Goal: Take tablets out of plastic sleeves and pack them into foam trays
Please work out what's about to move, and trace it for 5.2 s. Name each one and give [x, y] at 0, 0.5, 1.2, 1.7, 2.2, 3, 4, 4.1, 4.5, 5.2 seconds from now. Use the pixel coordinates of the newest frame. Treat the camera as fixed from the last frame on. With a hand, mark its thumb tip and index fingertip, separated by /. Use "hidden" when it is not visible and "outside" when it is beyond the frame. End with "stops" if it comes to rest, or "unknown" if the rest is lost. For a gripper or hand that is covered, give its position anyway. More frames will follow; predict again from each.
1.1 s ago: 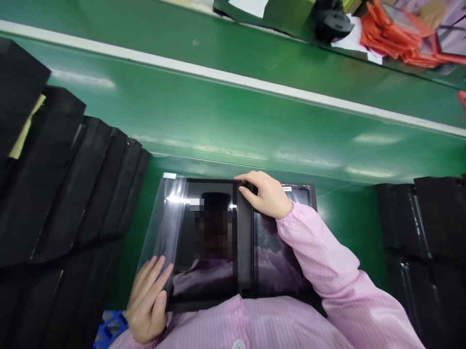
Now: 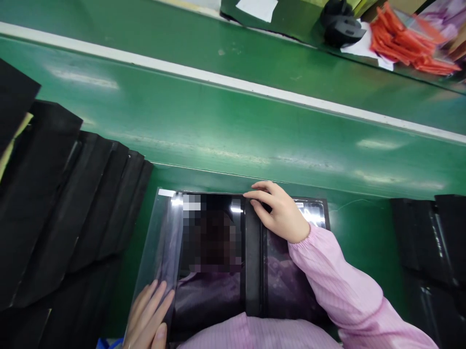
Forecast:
clear plastic film with white label: [159, 247] [199, 255] [241, 263] [205, 264] [197, 269] stops
clear plastic film with white label: [288, 267] [288, 267] [288, 267] [288, 267] [293, 266] [285, 261] [261, 245] [261, 244] [293, 275] [287, 268]
left hand: [158, 318]/[171, 296] outside/[191, 308] [175, 311]/[149, 283] [193, 307]/[190, 286] [273, 330]/[287, 304] [277, 331]/[282, 324] [260, 322]/[258, 334] [261, 321]/[258, 334] [271, 325]/[275, 313] [267, 287]/[269, 275]
right hand: [254, 200]/[242, 198] [246, 203]/[233, 203] [251, 216]/[258, 222] [294, 201]/[292, 183] [314, 213]/[311, 199] [331, 211]/[326, 202] [337, 215]/[326, 214] [339, 216]/[325, 216] [337, 222]/[315, 222] [317, 214]/[317, 207]

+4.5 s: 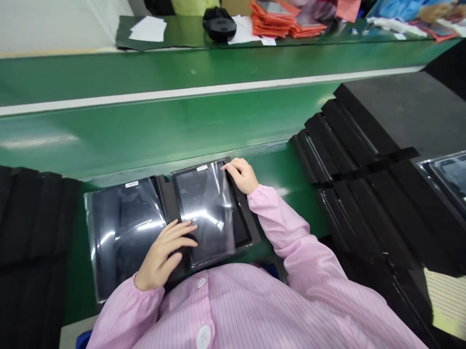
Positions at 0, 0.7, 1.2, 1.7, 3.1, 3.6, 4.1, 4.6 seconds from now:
clear plastic film with white label: [205, 213] [210, 214] [213, 214] [214, 217] [229, 214] [220, 213] [207, 205] [203, 218]
left hand: [184, 251]/[196, 246] [183, 228]/[189, 221] [189, 230]/[189, 214] [187, 224]/[181, 204] [181, 236]/[178, 207] [170, 231]/[180, 208] [191, 225]/[182, 208] [173, 228]/[171, 201]
right hand: [225, 163]/[222, 171] [225, 166]/[226, 161] [225, 166]/[226, 166] [229, 172]/[230, 176] [242, 168]/[247, 169] [234, 165]/[238, 167] [226, 215]/[235, 190] [219, 214]/[234, 187]

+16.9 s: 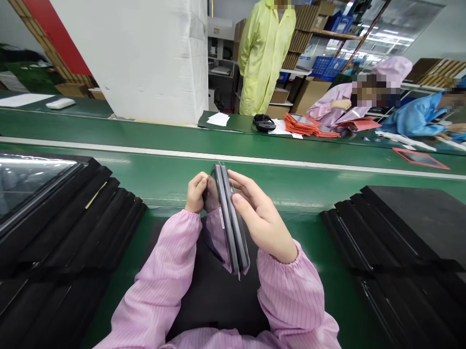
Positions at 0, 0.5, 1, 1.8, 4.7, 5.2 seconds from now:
clear plastic film with white label: [215, 223] [214, 223] [213, 225] [213, 234] [210, 308] hidden
clear plastic film with white label: [242, 233] [241, 232] [243, 234] [245, 249] hidden [225, 256]
black tablet: [224, 219] [223, 219] [222, 222] [223, 234] [221, 319] [208, 228]
black tablet: [234, 218] [233, 217] [232, 221] [234, 235] [234, 324] [214, 227]
left hand: [205, 177]/[212, 183] [204, 176]/[211, 185] [202, 176]/[209, 188] [207, 180]/[211, 192] unknown
right hand: [232, 194]/[225, 171] [233, 198]/[226, 169] [234, 201]/[229, 167] [236, 214]/[234, 172] [211, 304]/[252, 212] [214, 304]/[212, 224]

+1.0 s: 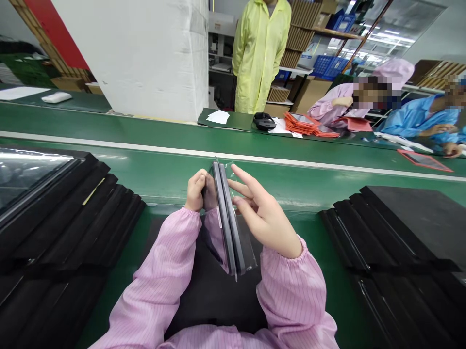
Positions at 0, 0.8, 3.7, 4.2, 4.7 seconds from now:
clear plastic film with white label: [213, 223] [214, 232] [211, 306] hidden hidden
clear plastic film with white label: [244, 233] [246, 247] hidden [225, 254] [225, 228]
black tablet: [222, 220] [223, 233] [222, 318] [208, 226] [214, 223]
black tablet: [233, 219] [234, 233] [235, 322] [214, 225] [221, 222]
right hand: [236, 199]/[231, 165] [238, 212]/[236, 169] [212, 303]/[255, 210] [214, 302]/[212, 222] [219, 231]/[218, 203]

